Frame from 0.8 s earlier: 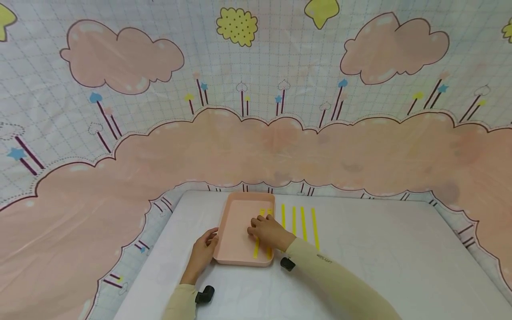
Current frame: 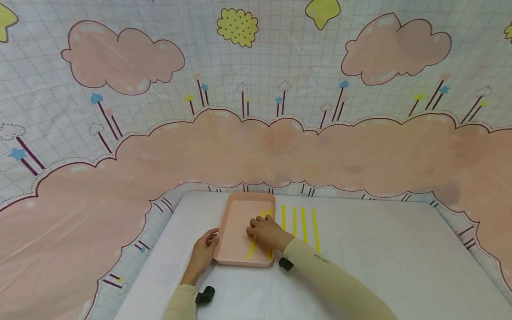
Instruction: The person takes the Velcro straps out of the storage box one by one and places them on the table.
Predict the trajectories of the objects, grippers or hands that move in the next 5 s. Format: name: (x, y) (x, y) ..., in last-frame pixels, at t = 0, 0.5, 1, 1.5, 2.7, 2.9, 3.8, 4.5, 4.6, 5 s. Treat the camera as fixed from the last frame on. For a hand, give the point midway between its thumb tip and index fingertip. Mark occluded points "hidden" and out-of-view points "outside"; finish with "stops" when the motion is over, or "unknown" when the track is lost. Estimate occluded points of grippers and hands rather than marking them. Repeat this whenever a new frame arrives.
yellow Velcro strap: (256, 235) (256, 235) (254, 232) (252, 230) (258, 220) (260, 219) (273, 221) (294, 223) (297, 225) (312, 226)
right hand: (247, 235) (247, 235) (245, 231) (243, 228) (250, 215) (252, 214) (267, 214) (288, 216) (292, 216) (306, 217)

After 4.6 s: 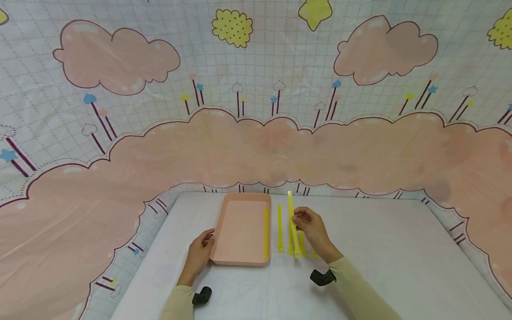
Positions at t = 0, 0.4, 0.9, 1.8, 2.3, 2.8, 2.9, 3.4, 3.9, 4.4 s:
yellow Velcro strap: (293, 223) (307, 224) (318, 229) (326, 230) (326, 228) (323, 229) (323, 229) (323, 231) stops
right hand: (287, 215) (302, 215) (312, 219) (321, 221) (321, 221) (318, 222) stops

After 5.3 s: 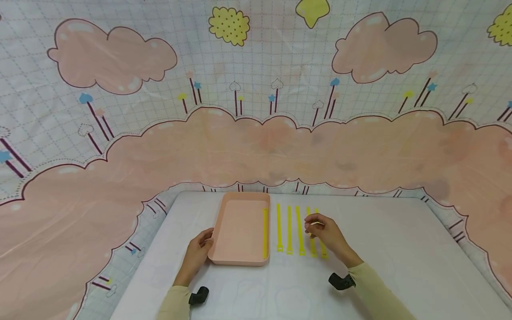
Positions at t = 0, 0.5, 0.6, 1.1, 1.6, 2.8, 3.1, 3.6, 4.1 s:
right hand: (300, 224) (295, 229) (294, 230) (284, 238) (274, 235) (251, 231) (249, 232) stops

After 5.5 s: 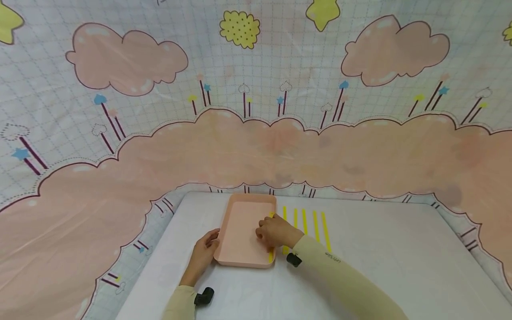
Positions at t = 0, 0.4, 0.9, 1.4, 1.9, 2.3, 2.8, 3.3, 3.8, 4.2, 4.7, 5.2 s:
yellow Velcro strap: (271, 236) (267, 238) (264, 236) (263, 236) (263, 236) (260, 235) (258, 233) (256, 231) (261, 233) (263, 228) (274, 225) (287, 227)
right hand: (258, 244) (258, 245) (255, 239) (255, 238) (253, 239) (252, 235) (250, 231) (248, 230) (250, 230) (256, 224) (267, 219) (280, 218)

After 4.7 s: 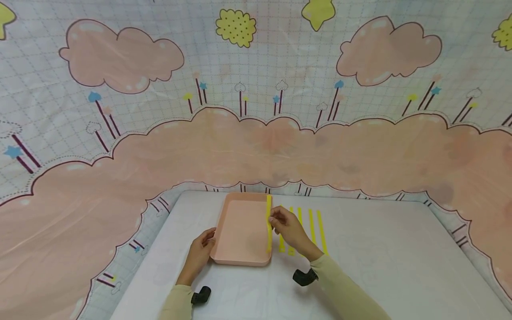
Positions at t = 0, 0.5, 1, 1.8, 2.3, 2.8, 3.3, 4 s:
yellow Velcro strap: (270, 223) (283, 225) (297, 224) (319, 229) (330, 229) (333, 230) (333, 231) (334, 235)
right hand: (264, 218) (276, 216) (291, 216) (314, 219) (325, 218) (328, 219) stops

